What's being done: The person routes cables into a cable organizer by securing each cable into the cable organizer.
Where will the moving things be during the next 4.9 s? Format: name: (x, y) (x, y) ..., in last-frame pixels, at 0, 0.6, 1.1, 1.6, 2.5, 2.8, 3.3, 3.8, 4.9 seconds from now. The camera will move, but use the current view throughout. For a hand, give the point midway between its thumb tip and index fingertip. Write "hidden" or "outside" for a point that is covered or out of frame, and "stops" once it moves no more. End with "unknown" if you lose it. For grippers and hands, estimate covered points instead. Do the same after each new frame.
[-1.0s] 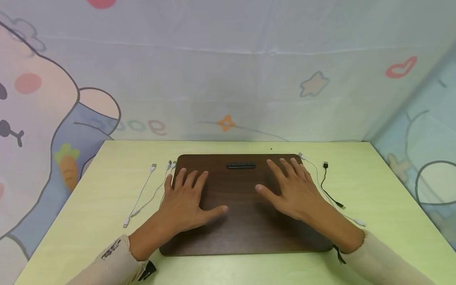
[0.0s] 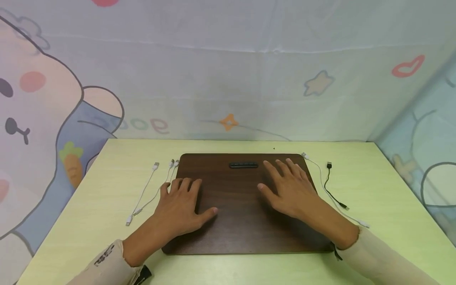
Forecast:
left hand: (208, 192) (199, 194) (195, 195) (190, 197) (174, 202) (167, 207) (161, 213) stops

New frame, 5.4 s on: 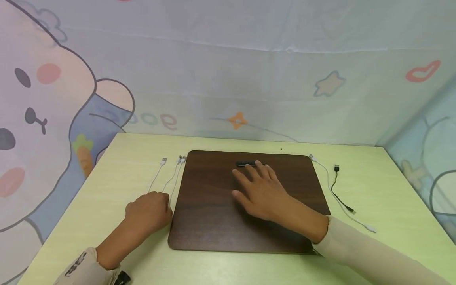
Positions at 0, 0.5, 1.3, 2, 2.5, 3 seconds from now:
right hand: (232, 180) (224, 178) (210, 174) (199, 172) (196, 171) (194, 169)

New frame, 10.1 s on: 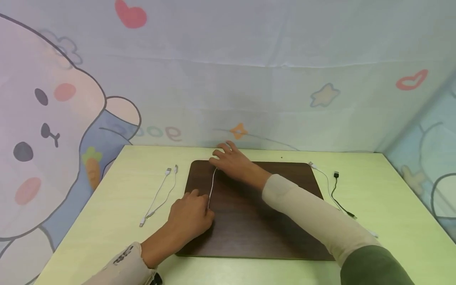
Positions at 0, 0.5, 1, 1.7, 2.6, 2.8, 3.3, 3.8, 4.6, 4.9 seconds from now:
short white USB cable: (212, 189) (221, 188) (227, 188) (234, 187) (246, 186) (246, 185) (245, 184) (244, 186) (242, 194) (242, 194)
left hand: (205, 209) (213, 208) (220, 204) (227, 204) (243, 204) (243, 204) (242, 203) (241, 205) (237, 196) (228, 197)
right hand: (215, 162) (221, 163) (227, 163) (234, 163) (239, 161) (240, 161) (240, 160) (241, 161) (233, 162) (229, 164)

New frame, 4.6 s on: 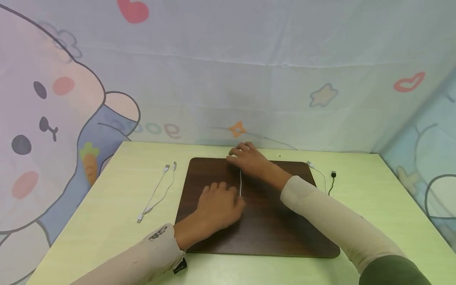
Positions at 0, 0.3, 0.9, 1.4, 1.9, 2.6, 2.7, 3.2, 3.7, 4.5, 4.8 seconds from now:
left hand: (235, 194) (226, 195) (212, 196) (195, 196) (177, 199) (157, 201) (156, 201) (150, 204) (148, 207) (148, 213) (148, 212)
right hand: (231, 160) (228, 162) (218, 166) (213, 167) (209, 169) (206, 169) (206, 170) (203, 171) (199, 171) (192, 170) (190, 168)

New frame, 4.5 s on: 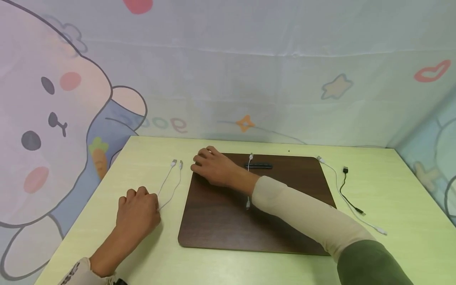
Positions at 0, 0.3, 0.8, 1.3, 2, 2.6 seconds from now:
thin wavy white cable: (175, 188) (178, 188) (183, 187) (180, 188) (182, 188) (185, 188)
right hand: (199, 166) (197, 163) (188, 161) (185, 163) (186, 163) (191, 161)

